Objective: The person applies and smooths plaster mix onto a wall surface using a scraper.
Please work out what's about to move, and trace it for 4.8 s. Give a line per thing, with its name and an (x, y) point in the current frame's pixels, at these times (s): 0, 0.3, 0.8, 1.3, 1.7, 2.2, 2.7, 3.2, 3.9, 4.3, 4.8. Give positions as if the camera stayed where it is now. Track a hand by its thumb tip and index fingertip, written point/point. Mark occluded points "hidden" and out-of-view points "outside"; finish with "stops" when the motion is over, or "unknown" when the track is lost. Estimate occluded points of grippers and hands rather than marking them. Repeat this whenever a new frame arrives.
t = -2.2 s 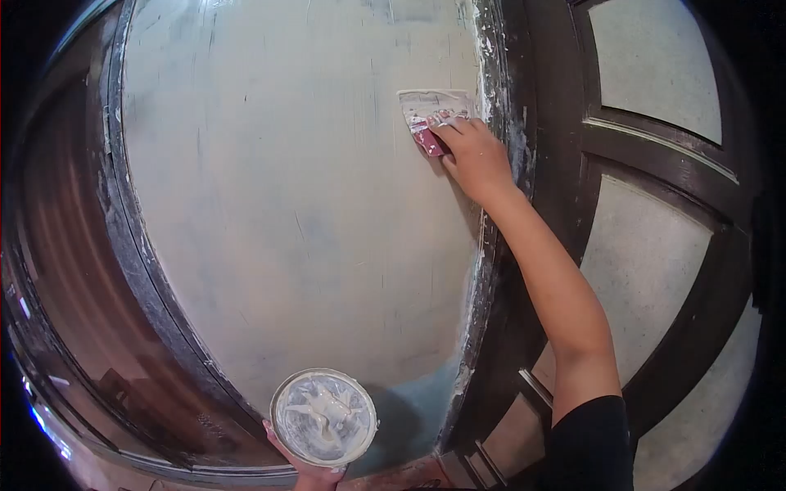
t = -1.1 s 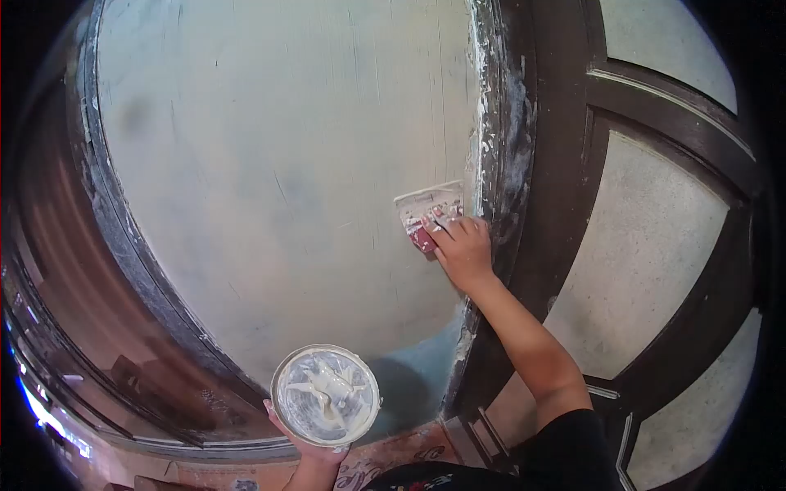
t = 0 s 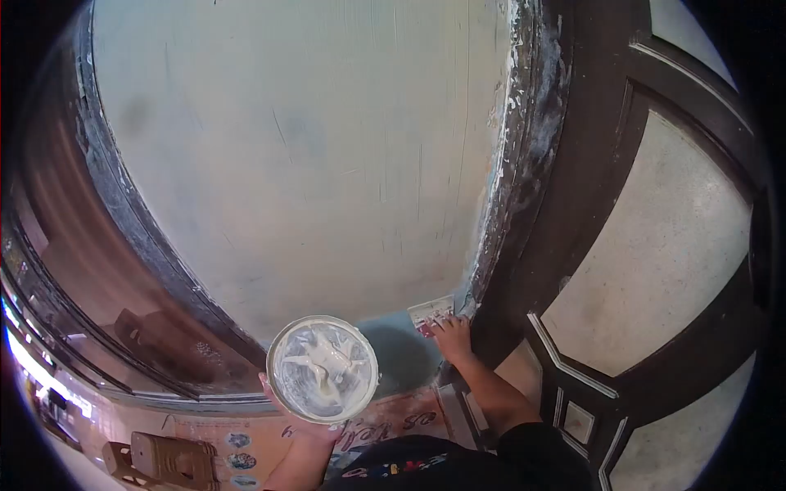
red plaster scraper: (431, 315) (432, 330) (417, 322) (403, 300) (396, 303) (399, 299) hidden hidden outside (468, 37) (456, 138)
round lid with plaster mix: (322, 369) (322, 374) (319, 373) (326, 363) (326, 356) (314, 346) (319, 349) (316, 346) (330, 394) (335, 408) (341, 424)
left hand: (260, 378)/(298, 343) (264, 388)/(297, 353) (265, 386)/(297, 353) (271, 380)/(302, 346) (269, 374)/(300, 340) (259, 363)/(292, 324) (255, 362)/(295, 322) (312, 403)/(285, 349) (272, 399)/(308, 370) unknown
right hand: (435, 335)/(428, 320) (438, 350)/(432, 336) (428, 332)/(429, 318) (415, 315)/(421, 295) (408, 320)/(414, 302) (419, 309)/(414, 290) unknown

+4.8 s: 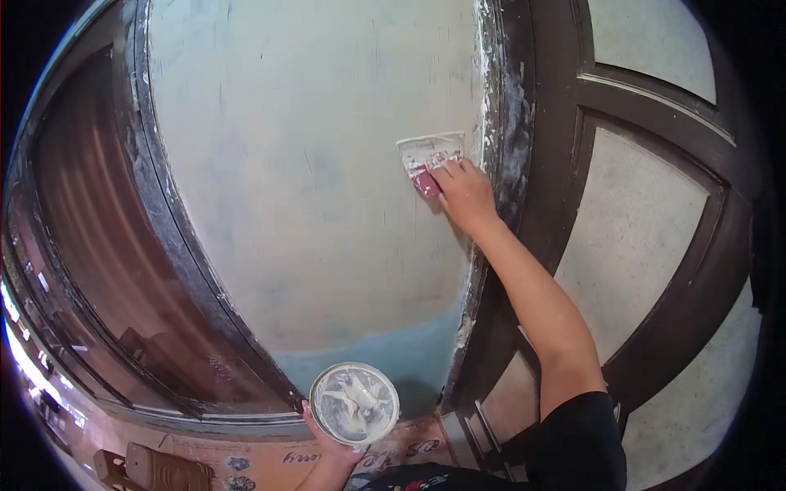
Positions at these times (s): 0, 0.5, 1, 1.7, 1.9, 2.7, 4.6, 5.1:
red plaster scraper: (429, 160) (425, 253) (424, 350) (399, 342) (391, 355) (396, 344) outside (384, 4)
round lid with plaster mix: (354, 403) (354, 412) (351, 424) (342, 408) (344, 409) (340, 412) hidden hidden
left hand: (302, 403)/(339, 381) (302, 411)/(341, 390) (300, 423)/(338, 401) (292, 412)/(327, 389) (294, 415)/(328, 389) (291, 419)/(323, 393) unknown
right hand: (442, 191)/(434, 170) (431, 281)/(426, 261) (430, 366)/(425, 353) (412, 349)/(407, 336) (405, 364)/(399, 357) (415, 357)/(409, 363) outside (400, 11)/(399, 8)

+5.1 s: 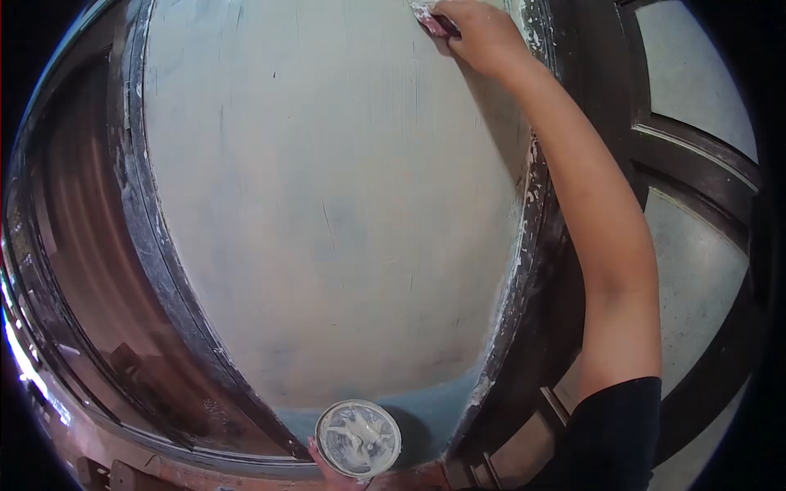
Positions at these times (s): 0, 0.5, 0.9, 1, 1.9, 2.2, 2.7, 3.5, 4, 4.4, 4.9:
red plaster scraper: (430, 16) (456, 88) (460, 177) (459, 198) (443, 321) (441, 343) (437, 406) (372, 445) (384, 432) (462, 313) (469, 288)
round lid with plaster mix: hidden (363, 459) (372, 470) (374, 473) outside outside outside (339, 459) (339, 460) (353, 457) (351, 457)
right hand: (448, 27)/(447, 23) (470, 117)/(458, 100) (471, 211)/(459, 196) (469, 233)/(456, 216) (443, 345)/(433, 332) (438, 365)/(435, 360) (437, 423)/(435, 415) (388, 438)/(383, 422) (404, 427)/(399, 409) (476, 324)/(481, 312) (484, 299)/(484, 288)

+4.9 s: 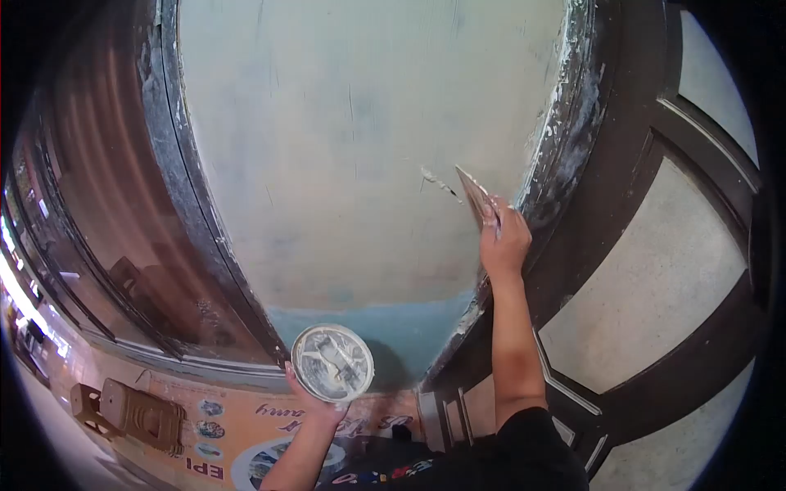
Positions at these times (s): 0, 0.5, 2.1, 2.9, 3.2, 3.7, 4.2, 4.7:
red plaster scraper: (478, 198) (498, 206) hidden (437, 140) (423, 231) (406, 311) (479, 210) outside
round lid with plaster mix: (332, 362) hidden hidden (337, 381) (335, 387) (340, 392) (342, 391) (337, 366)
right hand: (491, 212)/(493, 200) (507, 217)/(512, 209) unknown

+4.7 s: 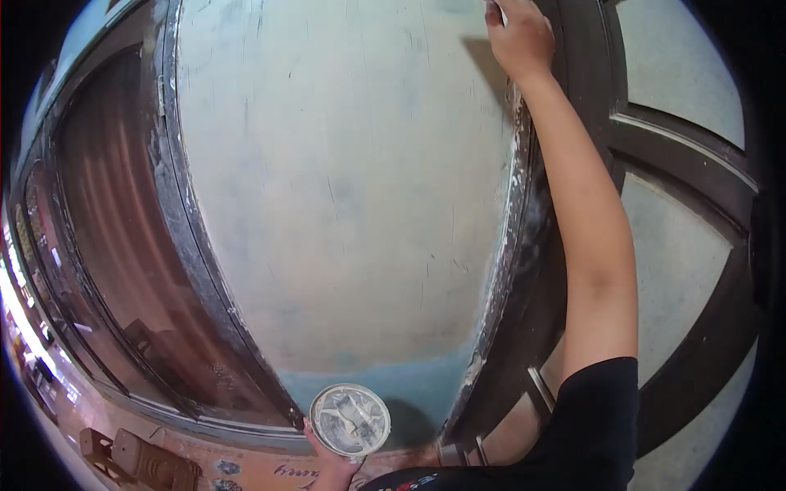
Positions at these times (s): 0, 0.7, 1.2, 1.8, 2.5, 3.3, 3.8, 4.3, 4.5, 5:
red plaster scraper: (494, 10) outside (439, 47) (453, 229) (443, 358) (408, 377) (370, 407) (339, 425) (347, 412) (360, 394)
round lid with plaster mix: (350, 420) (374, 384) (382, 411) (377, 431) (370, 455) (343, 422) (318, 414) (308, 424) (317, 424) (343, 415)
left hand: (304, 420)/(337, 401) (332, 374)/(364, 356) (337, 402)/(374, 393) unknown
right hand: (495, 6)/outside outside (459, 59)/(451, 49) (461, 260)/(453, 242) (443, 375)/(441, 363) (430, 366)/(427, 361) (403, 410)/(390, 396) (383, 432)/(370, 423) (392, 421)/(384, 410) (387, 400)/(397, 392)

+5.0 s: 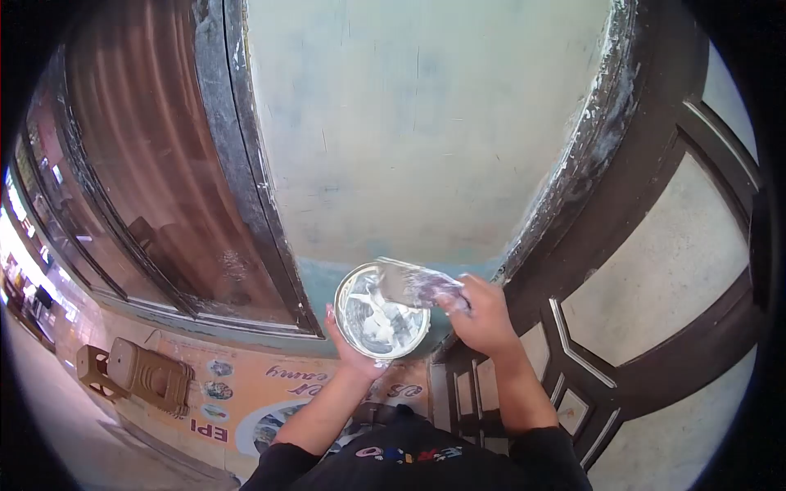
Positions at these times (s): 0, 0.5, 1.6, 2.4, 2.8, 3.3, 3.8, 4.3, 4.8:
red plaster scraper: (416, 286) (422, 263) (498, 184) (490, 205) (503, 199) (504, 199) (491, 218) (480, 230) (487, 201)
round lid with plaster mix: (382, 311) (385, 291) (416, 275) (405, 283) (399, 287) (414, 294) (428, 303) (414, 309) (380, 311)
left hand: (326, 306)/(369, 286) (333, 285)/(372, 268) (371, 264)/(405, 254) unknown
right hand: (446, 297)/(455, 289) (445, 278)/(450, 266) (507, 205)/(497, 209) (497, 222)/(488, 230) (507, 220)/(500, 223) (511, 219)/(503, 227) (496, 231)/(490, 242) (487, 246)/(482, 252) (494, 220)/(487, 226)

